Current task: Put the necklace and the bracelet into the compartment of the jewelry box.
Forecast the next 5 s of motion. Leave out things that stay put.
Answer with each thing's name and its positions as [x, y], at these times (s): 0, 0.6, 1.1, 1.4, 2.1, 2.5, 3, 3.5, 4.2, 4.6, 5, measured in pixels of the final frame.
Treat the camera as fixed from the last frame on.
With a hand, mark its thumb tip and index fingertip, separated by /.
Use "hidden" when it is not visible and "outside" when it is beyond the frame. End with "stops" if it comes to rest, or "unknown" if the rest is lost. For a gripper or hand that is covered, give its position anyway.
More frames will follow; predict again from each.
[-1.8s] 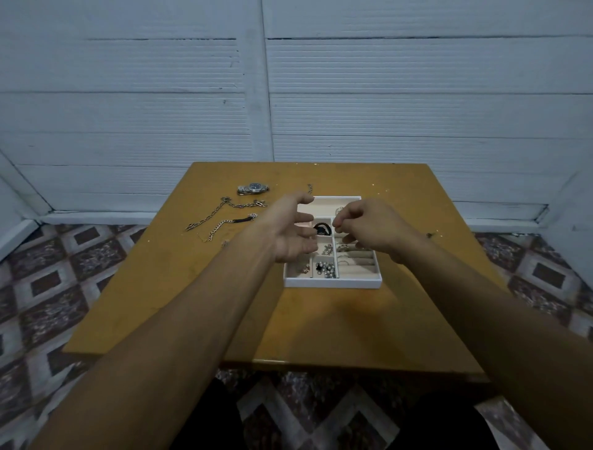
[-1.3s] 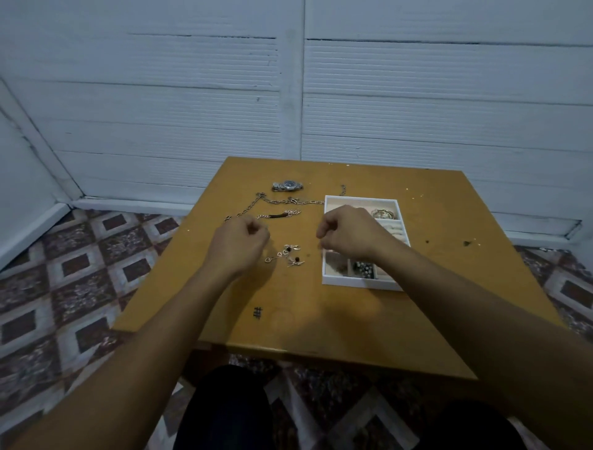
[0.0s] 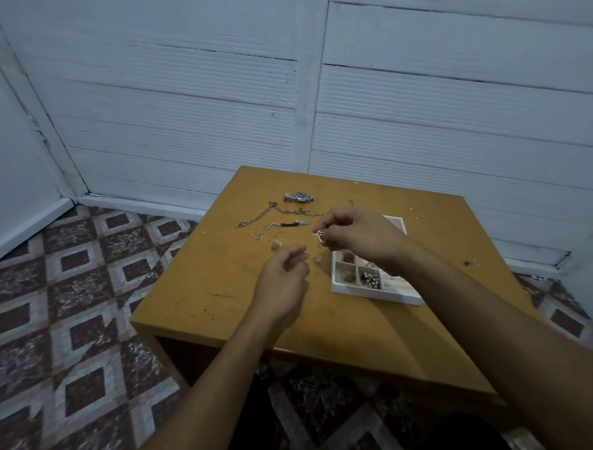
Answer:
heart dangle earring with black stone: [321, 237] [337, 236] [339, 268] [341, 264] [342, 282] [341, 256] [366, 257] hidden hidden hidden hidden
left hand: [305, 260]/[307, 242] [316, 259]/[325, 255] [320, 251]/[344, 248] [332, 262]/[354, 260] [334, 261]/[353, 267] [343, 233]/[352, 242] [363, 229]/[365, 245] [367, 217]/[370, 233] [326, 223]/[337, 226] [306, 230]/[316, 233] [283, 238]/[290, 243]
right hand: [325, 232]/[316, 235] [341, 238]/[330, 233] [339, 250]/[333, 254] [342, 244]/[335, 244] [359, 250]/[354, 251] [385, 235]/[380, 238] [391, 242]/[385, 246] [389, 242]/[384, 246] [378, 260]/[374, 264] [373, 252]/[367, 258] [328, 249]/[320, 249]

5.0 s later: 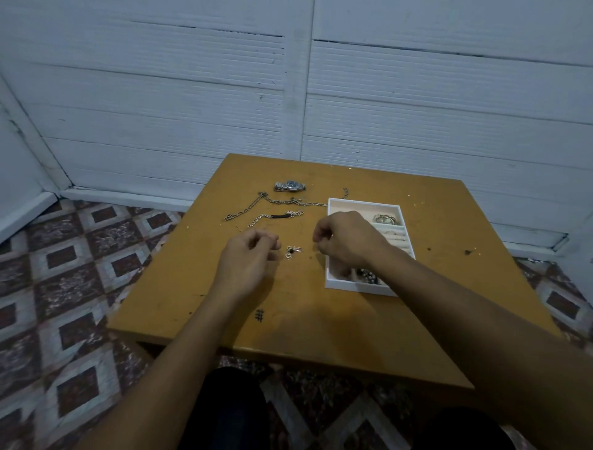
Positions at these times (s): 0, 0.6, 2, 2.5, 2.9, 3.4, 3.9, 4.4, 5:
heart dangle earring with black stone: [292, 251] [288, 253] [320, 301] [319, 309] [319, 309] [332, 284] [358, 251] hidden hidden
left hand: [271, 232]/[280, 237] [275, 258]/[276, 255] [303, 271]/[336, 276] [306, 280]/[332, 283] [305, 281]/[333, 283] [329, 257]/[345, 258] [357, 222]/[366, 225] [371, 218]/[386, 221] [390, 207]/[403, 222]
right hand: [321, 242]/[313, 243] [293, 244]/[291, 243] [327, 278]/[314, 281] [325, 298]/[318, 295] [322, 300]/[313, 294] [355, 261]/[346, 248] [392, 252]/[387, 233] [397, 253]/[389, 246] [395, 257]/[388, 254]

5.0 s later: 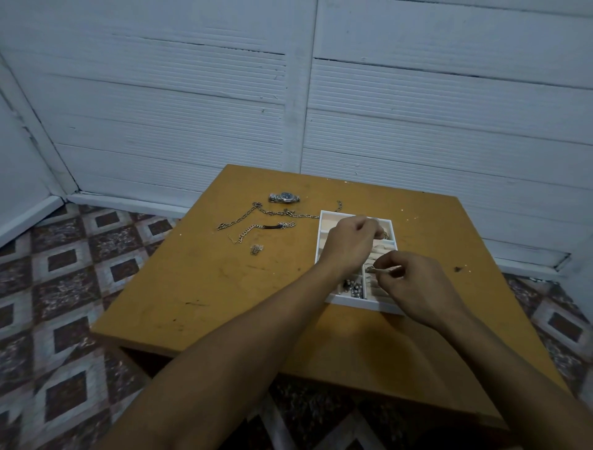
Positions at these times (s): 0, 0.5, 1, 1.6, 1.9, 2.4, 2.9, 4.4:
chain bracelet with black plate: [271, 227] [271, 227] [271, 227] [271, 227] [267, 230] [276, 206] [269, 191] [319, 269]
left hand: [376, 222]/[388, 237] [308, 222]/[324, 229] [251, 247]/[259, 249] [240, 231]/[242, 224] [233, 233]/[235, 225] [245, 234]/[246, 223] [231, 197]/[254, 202] [272, 277]/[297, 272]
right hand: [380, 271]/[373, 268] [364, 267]/[356, 266] [308, 247]/[301, 243] [270, 223]/[270, 217] [273, 226]/[276, 221] [279, 196]/[276, 204] [273, 182]/[270, 191] [334, 238]/[329, 244]

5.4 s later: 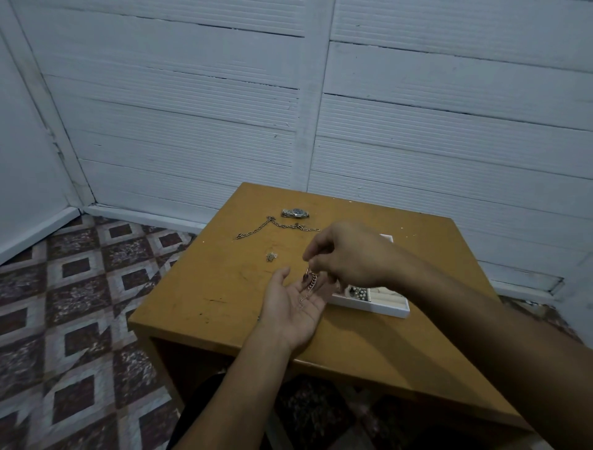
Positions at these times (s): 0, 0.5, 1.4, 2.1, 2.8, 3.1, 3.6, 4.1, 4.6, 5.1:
chain bracelet with black plate: [311, 279] [312, 295] [330, 313] [325, 254] [329, 246] [331, 248] [335, 252] stops
left hand: [295, 264]/[326, 271] [298, 266]/[336, 273] [324, 288]/[349, 298] [329, 232]/[330, 243] [333, 219]/[327, 245] [335, 214]/[328, 240] [341, 207]/[335, 233] [323, 231]/[331, 238] [254, 263]/[256, 256] [257, 246]/[260, 243]
right hand: [310, 260]/[302, 259] [323, 312]/[317, 310] [370, 261]/[368, 264] [376, 264]/[372, 267] [364, 262]/[360, 265] [367, 263]/[363, 266] [365, 257]/[360, 259] [355, 256]/[349, 258] [316, 266]/[311, 265] [272, 254]/[273, 244]

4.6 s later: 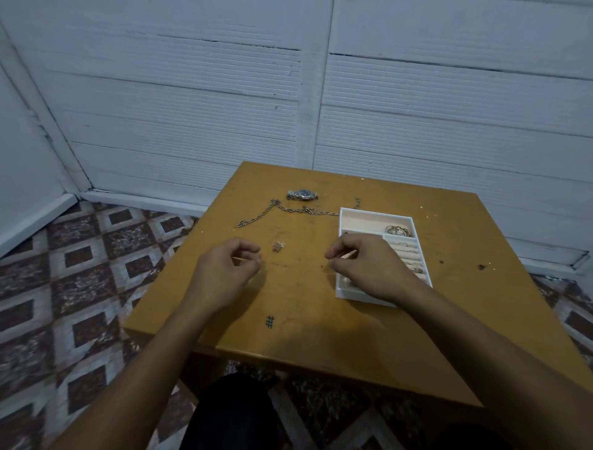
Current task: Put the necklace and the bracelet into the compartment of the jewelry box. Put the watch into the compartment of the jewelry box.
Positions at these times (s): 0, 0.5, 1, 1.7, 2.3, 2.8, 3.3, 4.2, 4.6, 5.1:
small thin silver chain: [278, 246] [278, 246] [280, 252] [291, 266] [320, 282] [332, 289] [331, 291] [343, 267] [352, 283] [352, 283]
left hand: [259, 257]/[261, 250] [261, 236]/[265, 233] [262, 240]/[266, 236] [272, 252]/[276, 248] [308, 257]/[325, 260] [324, 274]/[348, 274] [319, 267]/[341, 273] [349, 242]/[361, 245] [352, 239]/[366, 244] [288, 224]/[298, 228]
right hand: [330, 259]/[325, 258] [279, 244]/[280, 232] [280, 250]/[282, 249] [299, 255]/[292, 256] [334, 271]/[323, 271] [340, 280]/[326, 282] [366, 257]/[353, 254] [391, 261]/[385, 252] [392, 262]/[385, 255] [331, 229]/[324, 219]

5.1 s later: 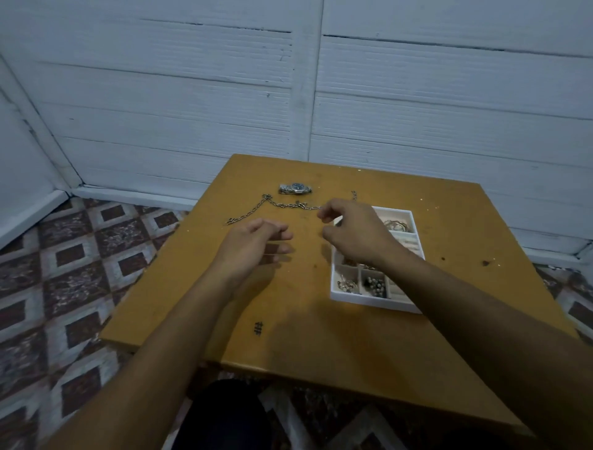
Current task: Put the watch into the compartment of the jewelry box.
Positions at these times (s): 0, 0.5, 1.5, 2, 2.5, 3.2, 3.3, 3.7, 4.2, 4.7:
long silver link necklace: [277, 204] [277, 204] [269, 162] [276, 121] [292, 146] [289, 168] [285, 166] [285, 146] [295, 152] [288, 257]
left hand: [276, 223]/[288, 226] [213, 208]/[221, 207] [264, 205]/[263, 177] [256, 213]/[264, 227] [211, 181]/[217, 208] [158, 178]/[170, 202] [163, 184]/[175, 207] [209, 220]/[220, 233] [287, 261]/[317, 264] [253, 234]/[285, 228]
right hand: [324, 227]/[316, 215] [274, 206]/[278, 199] [260, 157]/[256, 167] [274, 103]/[267, 115] [300, 135]/[294, 142] [291, 176]/[296, 182] [286, 171]/[289, 182] [289, 141]/[283, 156] [297, 143]/[294, 157] [293, 253]/[298, 267]

